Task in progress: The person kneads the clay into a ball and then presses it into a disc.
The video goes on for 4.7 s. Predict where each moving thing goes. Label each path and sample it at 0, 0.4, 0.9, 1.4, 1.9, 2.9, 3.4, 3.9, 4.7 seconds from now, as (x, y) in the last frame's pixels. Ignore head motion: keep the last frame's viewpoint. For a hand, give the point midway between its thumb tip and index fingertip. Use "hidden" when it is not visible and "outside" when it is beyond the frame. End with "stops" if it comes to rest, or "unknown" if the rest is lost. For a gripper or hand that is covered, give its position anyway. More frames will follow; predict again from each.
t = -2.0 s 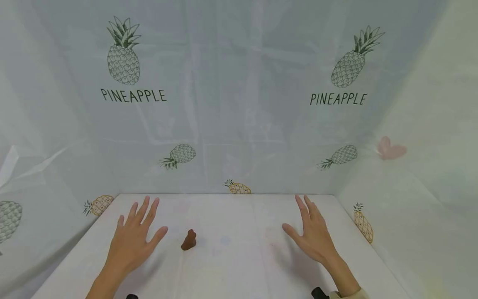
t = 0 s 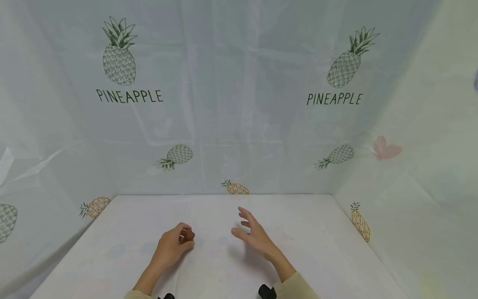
brown clay lump: (188, 237) (192, 224) (207, 211) (224, 203) (236, 204) (248, 213) (244, 219) (238, 220) (248, 225)
left hand: (191, 240) (197, 225) (212, 214) (226, 208) (239, 206) (248, 215) (241, 210) (228, 190) (226, 191)

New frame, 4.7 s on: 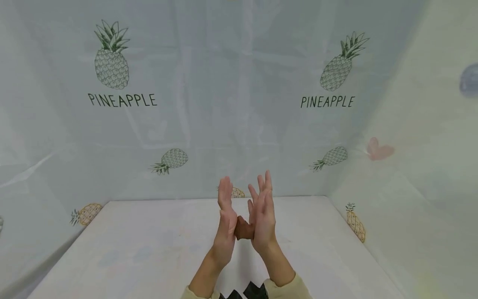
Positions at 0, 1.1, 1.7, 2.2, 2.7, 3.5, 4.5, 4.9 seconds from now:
brown clay lump: (244, 228) (256, 231) (239, 230) (241, 229) (243, 229) (226, 232) (224, 235) (238, 232)
left hand: (222, 194) (242, 205) (215, 195) (218, 198) (223, 197) (203, 190) (204, 190) (218, 194)
right hand: (270, 182) (280, 179) (261, 190) (258, 187) (269, 185) (238, 194) (235, 197) (257, 192)

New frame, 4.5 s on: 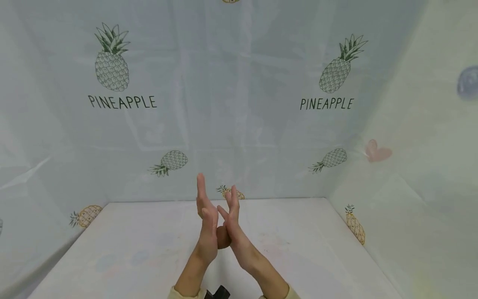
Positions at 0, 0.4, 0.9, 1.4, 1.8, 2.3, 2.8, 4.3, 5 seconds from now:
brown clay lump: (223, 238) (237, 234) (241, 232) (229, 232) (249, 232) (222, 236) (250, 233) (236, 232) (245, 231)
left hand: (203, 192) (217, 196) (222, 201) (210, 193) (229, 201) (203, 192) (230, 201) (216, 197) (226, 199)
right hand: (234, 199) (256, 194) (253, 191) (247, 194) (266, 186) (233, 199) (270, 186) (246, 192) (264, 185)

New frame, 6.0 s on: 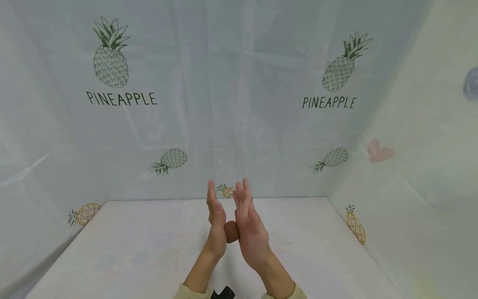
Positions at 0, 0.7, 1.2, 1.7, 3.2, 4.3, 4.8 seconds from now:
brown clay lump: (232, 232) (236, 232) (235, 234) (246, 233) (221, 232) (229, 230) (240, 230)
left hand: (213, 193) (217, 196) (219, 194) (232, 201) (203, 191) (211, 192) (224, 197)
right hand: (249, 192) (245, 192) (248, 194) (258, 188) (237, 197) (239, 194) (256, 190)

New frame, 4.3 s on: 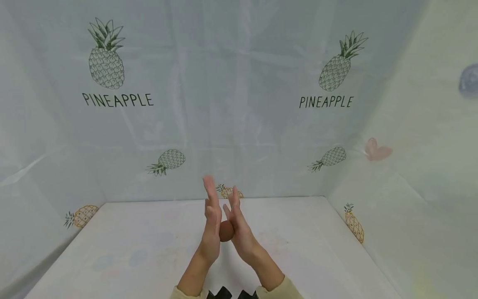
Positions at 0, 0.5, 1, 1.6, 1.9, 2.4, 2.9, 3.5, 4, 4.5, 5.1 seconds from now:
brown clay lump: (226, 231) (238, 231) (233, 232) (240, 230) (246, 230) (223, 232) (250, 231) (226, 231) (260, 231) (228, 230) (255, 229)
left hand: (208, 193) (222, 198) (215, 196) (223, 197) (230, 201) (204, 191) (235, 203) (209, 193) (247, 210) (212, 194) (240, 207)
right hand: (237, 195) (254, 190) (244, 192) (258, 188) (260, 186) (238, 194) (265, 184) (243, 192) (281, 180) (242, 191) (275, 182)

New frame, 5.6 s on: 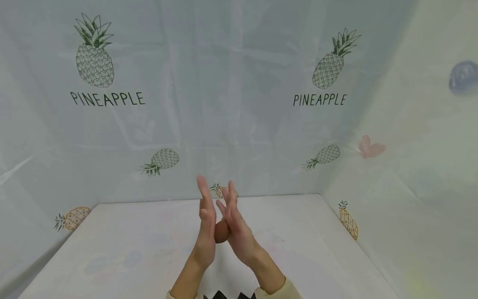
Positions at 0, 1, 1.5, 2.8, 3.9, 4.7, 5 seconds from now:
brown clay lump: (222, 232) (228, 233) (227, 231) (222, 232) (217, 239) (244, 238) (226, 238)
left hand: (202, 195) (211, 198) (210, 196) (204, 194) (196, 191) (228, 205) (209, 199)
right hand: (234, 192) (236, 191) (245, 190) (237, 191) (226, 197) (263, 185) (235, 193)

